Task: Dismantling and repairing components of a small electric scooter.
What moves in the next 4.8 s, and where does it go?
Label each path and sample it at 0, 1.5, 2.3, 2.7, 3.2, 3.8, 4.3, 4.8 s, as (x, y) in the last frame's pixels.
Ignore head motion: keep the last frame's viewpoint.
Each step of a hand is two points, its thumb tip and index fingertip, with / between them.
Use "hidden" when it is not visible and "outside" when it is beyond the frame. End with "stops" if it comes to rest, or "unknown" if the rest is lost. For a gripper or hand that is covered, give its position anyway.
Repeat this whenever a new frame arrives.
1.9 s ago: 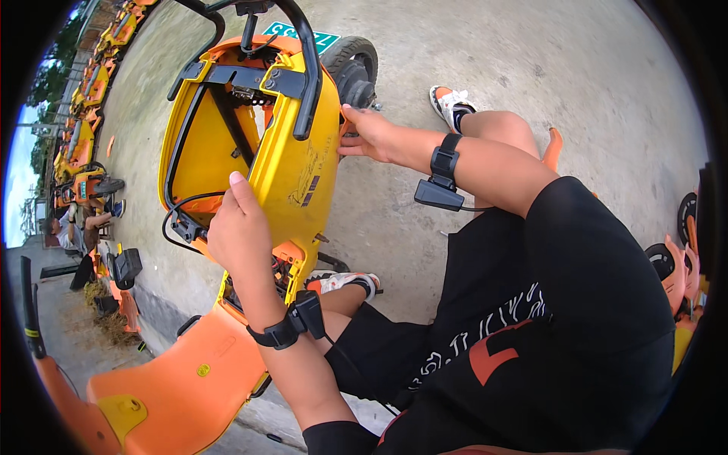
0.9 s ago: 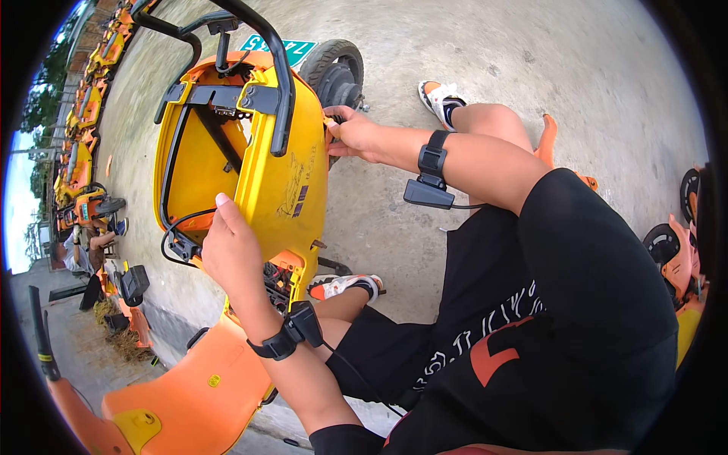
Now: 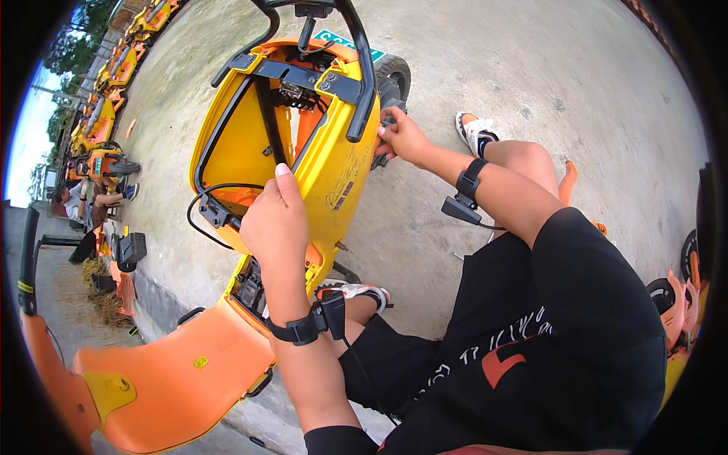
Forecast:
left hand: (282, 169)/(283, 193) (277, 166)/(276, 189) (277, 165)/(283, 193) (282, 163)/(287, 189) (290, 159)/(293, 187) (313, 168)/(293, 184) (310, 169)/(287, 177) (311, 168)/(286, 177)
right hand: (378, 128)/(378, 121) (378, 135)/(376, 125) (382, 132)/(364, 95) (398, 125)/(368, 92) (390, 62)/(377, 67) (365, 84)/(363, 56) (367, 85)/(363, 55) (418, 30)/(417, 52)

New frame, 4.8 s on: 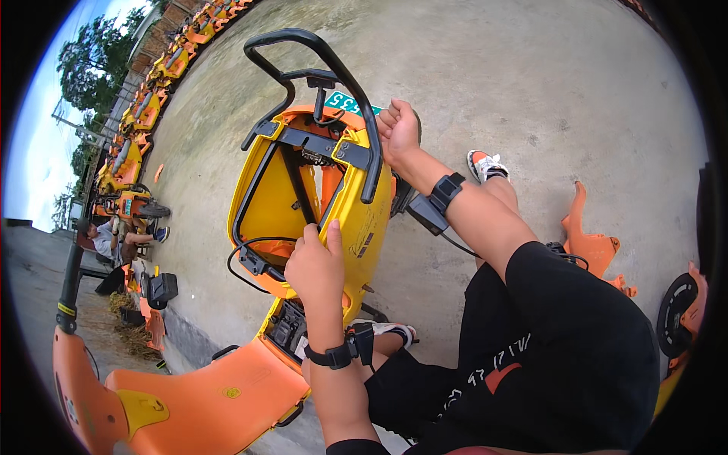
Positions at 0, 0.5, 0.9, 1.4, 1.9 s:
right hand: (416, 87)/(417, 109) (418, 91)/(425, 106) (443, 74)/(443, 94) (407, 102)/(413, 120) (402, 93)/(408, 112)

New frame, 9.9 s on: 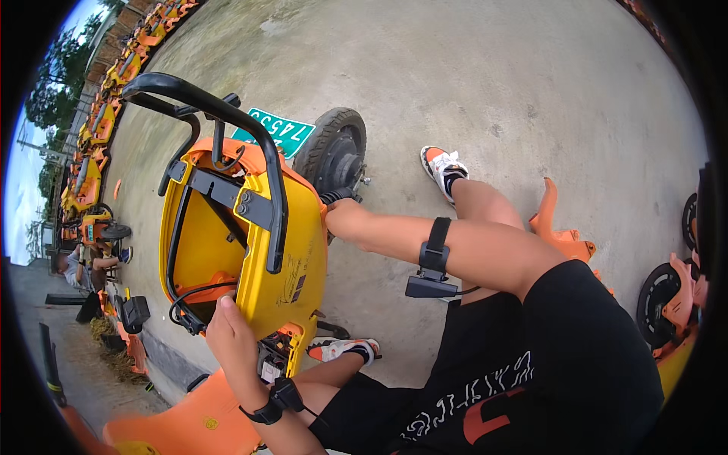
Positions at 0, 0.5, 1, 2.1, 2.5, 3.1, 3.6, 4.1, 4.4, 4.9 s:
left hand: (226, 298)/(234, 297) (226, 295)/(233, 301) (239, 294)/(246, 302) (235, 291)/(242, 294) (253, 291)/(245, 294) (259, 291)/(246, 291) (259, 292)/(246, 293) (258, 292)/(244, 293) (261, 288)/(248, 295) (244, 317)/(228, 313)
right hand: (323, 220)/(321, 222) (330, 218)/(320, 218) (334, 195)/(328, 209) (326, 183)/(325, 201) (325, 178)/(329, 194) (329, 180)/(328, 196) (331, 182)/(330, 198) (329, 179)/(326, 196) (332, 177)/(332, 196) (324, 165)/(323, 175)

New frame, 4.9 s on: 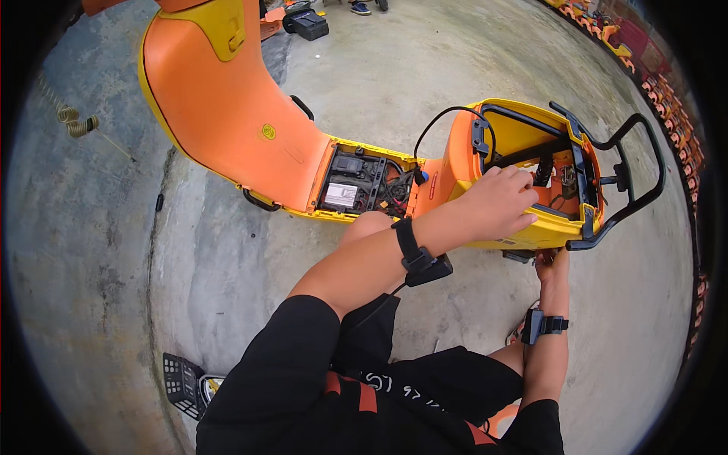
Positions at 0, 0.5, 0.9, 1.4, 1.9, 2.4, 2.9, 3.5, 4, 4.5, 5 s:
left hand: (531, 218)/(523, 197) (259, 212)/(256, 217) (259, 171)/(241, 171) (219, 135)/(165, 132) (208, 65)/(145, 54) (180, 58)/(153, 50) (194, 75)/(162, 58) (186, 70)/(150, 64) (196, 87)/(153, 80) (201, 104)/(152, 98) (215, 104)/(162, 101)
right hand: (564, 237)/(554, 236) (565, 239)/(554, 236) (559, 241)/(551, 236) (561, 239)/(552, 236) (557, 245)/(551, 242) (549, 241)/(539, 239) (552, 242)/(541, 237) (551, 247)/(541, 245) (553, 247)/(544, 246) (552, 249)/(544, 248) (559, 246)/(550, 245)

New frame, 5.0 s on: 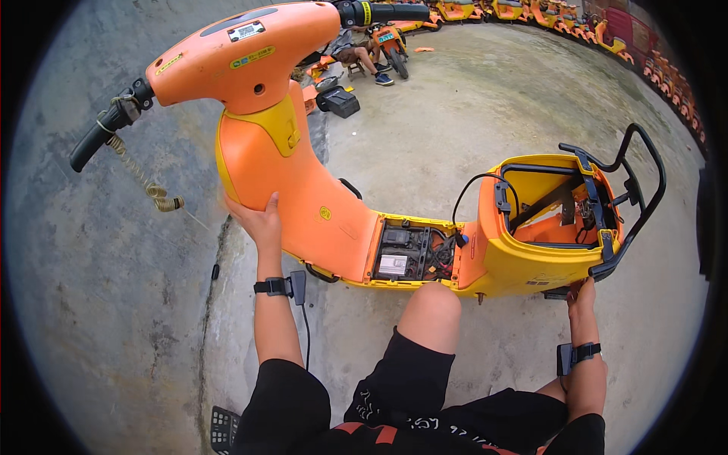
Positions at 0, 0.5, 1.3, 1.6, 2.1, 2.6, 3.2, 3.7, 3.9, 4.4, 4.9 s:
black and red screwdriver: hidden hidden hidden outside outside outside outside outside outside (326, 433) (455, 320)
left hand: (272, 195)/(226, 190) (278, 197)/(227, 195) (317, 446)/(311, 439) outside outside outside (331, 438)/(325, 433) (342, 443)/(339, 443) (337, 445)/(335, 445) (312, 417)/(315, 419) (358, 286)/(370, 277)
right hand: (588, 272)/(580, 274) (565, 270)/(558, 272) (531, 199)/(545, 194) (531, 200)/(545, 195) (537, 191)/(550, 185) unknown

